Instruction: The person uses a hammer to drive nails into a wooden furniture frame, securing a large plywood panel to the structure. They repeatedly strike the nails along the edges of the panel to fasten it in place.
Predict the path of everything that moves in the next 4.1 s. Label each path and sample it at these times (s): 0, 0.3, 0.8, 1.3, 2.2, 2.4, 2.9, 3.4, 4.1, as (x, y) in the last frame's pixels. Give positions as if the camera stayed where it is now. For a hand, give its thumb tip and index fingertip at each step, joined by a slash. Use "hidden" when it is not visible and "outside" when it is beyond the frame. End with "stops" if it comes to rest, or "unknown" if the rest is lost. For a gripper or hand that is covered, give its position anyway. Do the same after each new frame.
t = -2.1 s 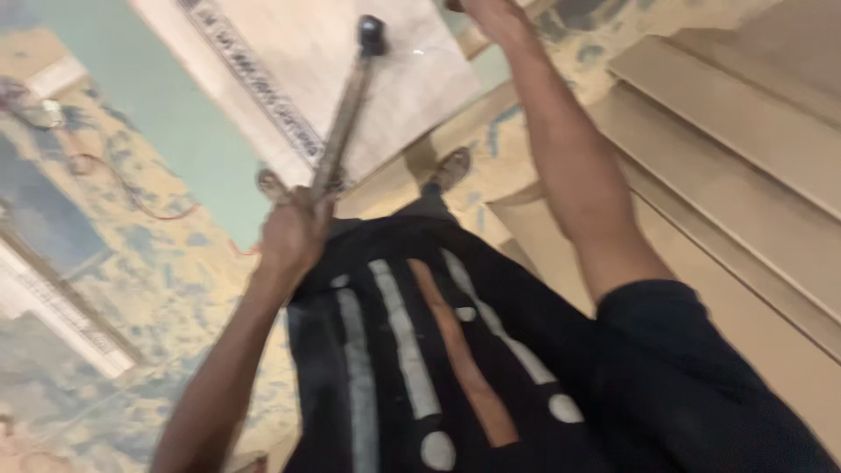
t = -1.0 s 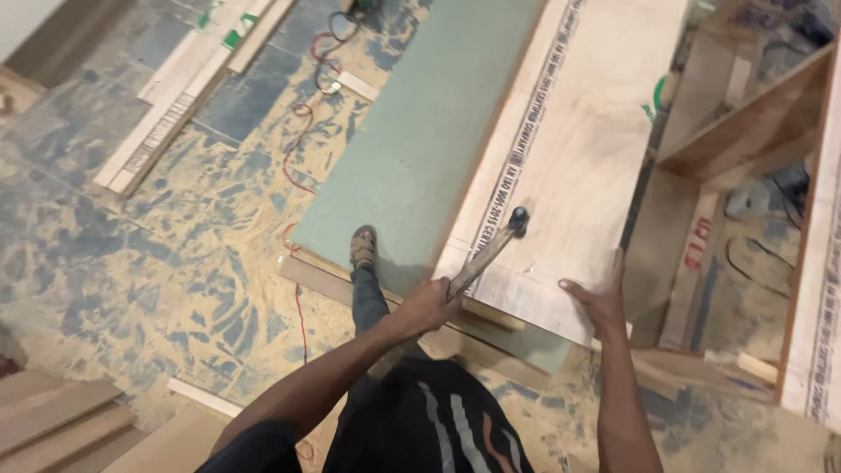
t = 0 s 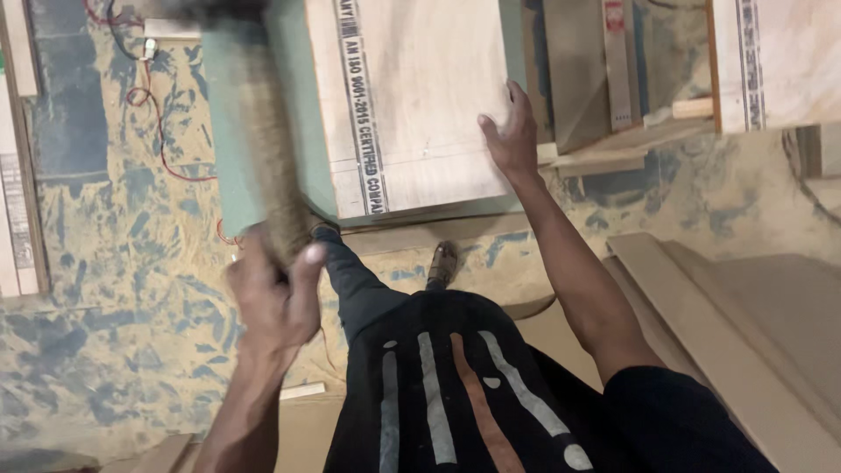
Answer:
ball-peen hammer with wooden handle: (267, 138) (372, 210) (115, 258) (335, 193) (266, 314) (375, 202) (384, 220) (380, 217) (315, 175)
left hand: (317, 245)/(305, 238) (365, 264)/(348, 257) (264, 262)/(261, 240) (353, 265)/(334, 257) (369, 276)/(350, 271) (371, 252)/(350, 255) (383, 257)/(362, 254) (384, 261)/(365, 262) (358, 260)/(345, 257)
right hand: (483, 118)/(512, 81) (483, 115)/(505, 81) (461, 124)/(469, 87) (499, 107)/(511, 91) (481, 106)/(508, 72) (485, 104)/(511, 72) (489, 108)/(512, 80) (490, 111)/(512, 83) (494, 104)/(515, 78)

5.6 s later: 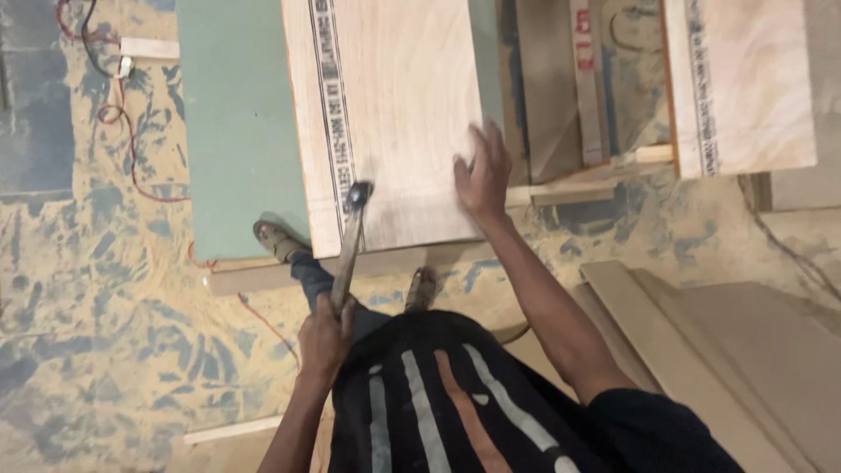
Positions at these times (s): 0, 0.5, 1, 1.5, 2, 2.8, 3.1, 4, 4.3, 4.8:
ball-peen hammer with wooden handle: (347, 260) (292, 306) (118, 275) (2, 158) outside outside outside outside outside outside
left hand: (350, 300)/(333, 306) (286, 331)/(275, 327) (135, 258)/(134, 265) (19, 158)/(22, 170) outside outside outside outside outside outside
right hand: (457, 155)/(473, 123) (376, 176)/(386, 140) (253, 134)/(249, 113) (251, 73)/(271, 91) outside outside outside outside outside outside

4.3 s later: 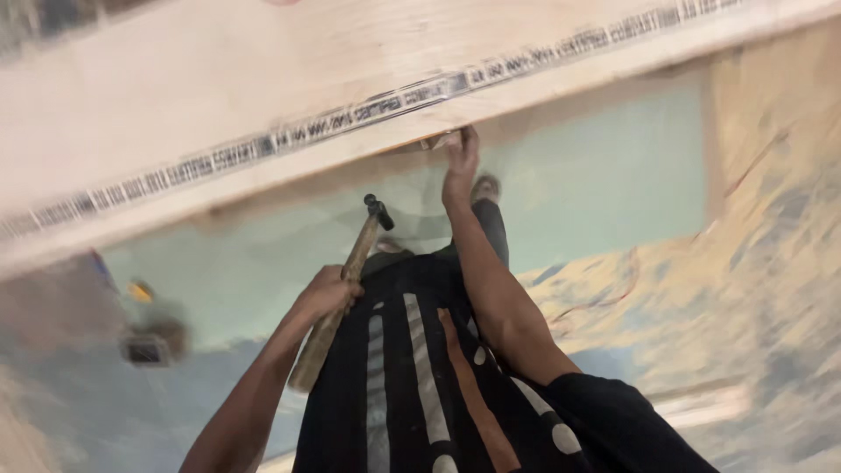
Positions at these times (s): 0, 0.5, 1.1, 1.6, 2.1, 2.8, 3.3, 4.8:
ball-peen hammer with wooden handle: (347, 279) (240, 198) (273, 135) (281, 140) (271, 151) (266, 159) (289, 149) (276, 146)
left hand: (362, 292)/(356, 291) (216, 242)/(214, 227) (252, 173)/(250, 162) (264, 181)/(262, 169) (255, 192)/(253, 181) (252, 201)/(250, 189) (271, 197)/(267, 186) (299, 161)/(295, 155)
right hand: (455, 142)/(467, 127) (415, 135)/(463, 145) (406, 147)/(458, 145) (446, 149)/(449, 137) (454, 156)/(454, 141) (453, 150)/(457, 148) (439, 167)/(459, 147) (398, 162)/(457, 146)

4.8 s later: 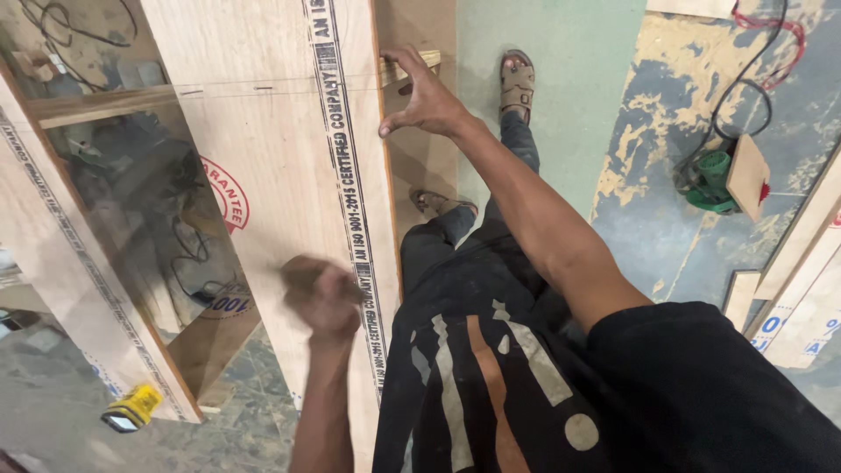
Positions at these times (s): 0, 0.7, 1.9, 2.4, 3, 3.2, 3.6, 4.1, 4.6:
ball-peen hammer with wooden handle: (305, 279) (308, 209) (89, 446) (220, 389) (359, 191) (345, 180) (357, 188) (359, 189) (223, 186)
left hand: (323, 264)/(324, 259) (331, 250)/(332, 253) (262, 339)/(262, 317) (334, 280)/(332, 267) (374, 226)/(361, 226) (367, 217)/(353, 223) (378, 218)/(365, 227) (377, 222)/(362, 228) (235, 212)/(228, 209)
right hand: (377, 138)/(379, 51) (372, 77)/(370, 35) (359, 73)/(377, 53) (353, 72)/(370, 51) (372, 80)/(378, 43) (368, 75)/(367, 26) (388, 85)/(374, 43) (204, 34)/(205, 34) (153, 72)/(150, 68)

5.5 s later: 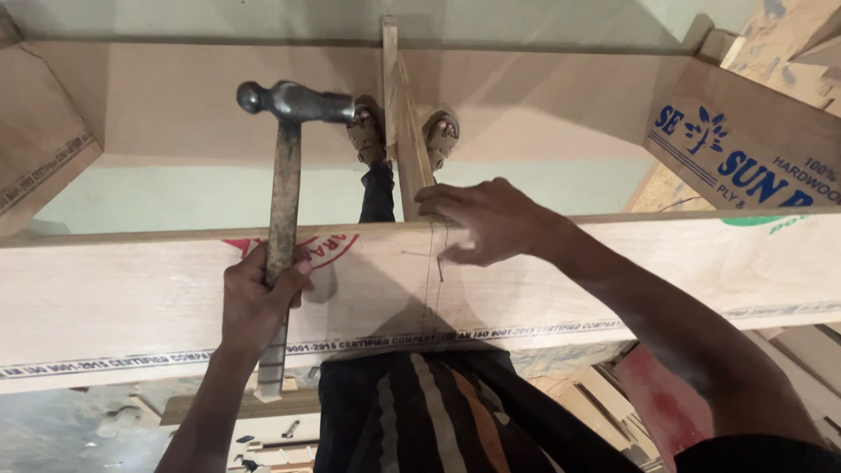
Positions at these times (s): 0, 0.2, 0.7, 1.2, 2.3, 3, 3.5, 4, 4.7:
ball-peen hammer with wooden handle: (281, 223) (282, 228) (402, 370) (364, 453) (406, 363) outside outside outside (384, 336)
left hand: (306, 265)/(303, 260) (310, 269)/(305, 261) (396, 406)/(380, 397) (405, 431)/(392, 411) (411, 401)/(391, 387) outside/(383, 471) outside/(391, 451) (403, 469)/(389, 444) (390, 371)/(369, 364)
right hand: (444, 263)/(424, 208) (442, 232)/(422, 216) (443, 245)/(434, 218) (438, 245)/(430, 215) (386, 169)/(391, 157) (389, 175)/(396, 162) (400, 176)/(409, 162) (399, 174)/(409, 157) (407, 173)/(412, 154)

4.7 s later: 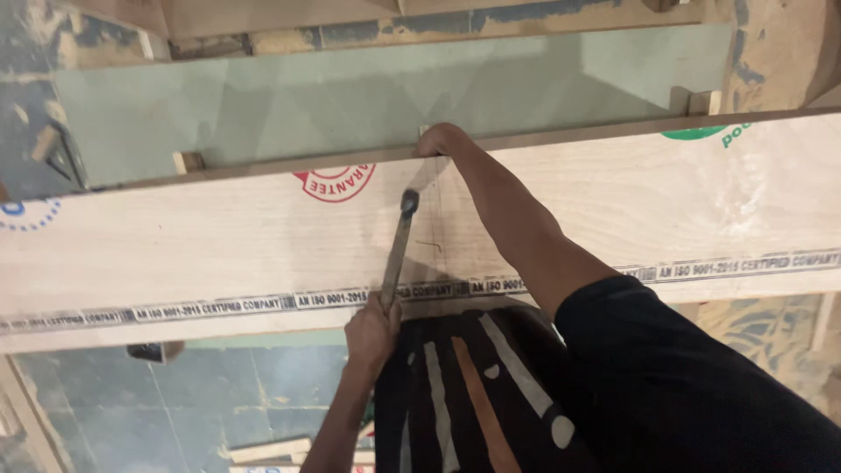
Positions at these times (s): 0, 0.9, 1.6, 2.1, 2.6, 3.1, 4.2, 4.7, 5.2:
ball-peen hammer with wooden handle: (393, 267) (384, 295) (380, 332) (401, 327) (402, 337) (403, 327) (406, 307) (409, 301) (380, 320)
left hand: (398, 298)/(381, 298) (391, 336)/(377, 330) (365, 362)/(343, 357) (398, 359)/(386, 357) (405, 370)/(389, 366) (410, 363)/(392, 356) (412, 355)/(398, 356) (415, 351)/(400, 349) (391, 362)/(380, 364)
right hand: (414, 152)/(420, 146) (466, 251)/(481, 216) (485, 248)/(503, 218) (480, 242)/(498, 213) (481, 243)/(498, 214) (481, 243)/(498, 214) (481, 244)/(497, 216) (483, 241)/(500, 212) (433, 264)/(437, 229)

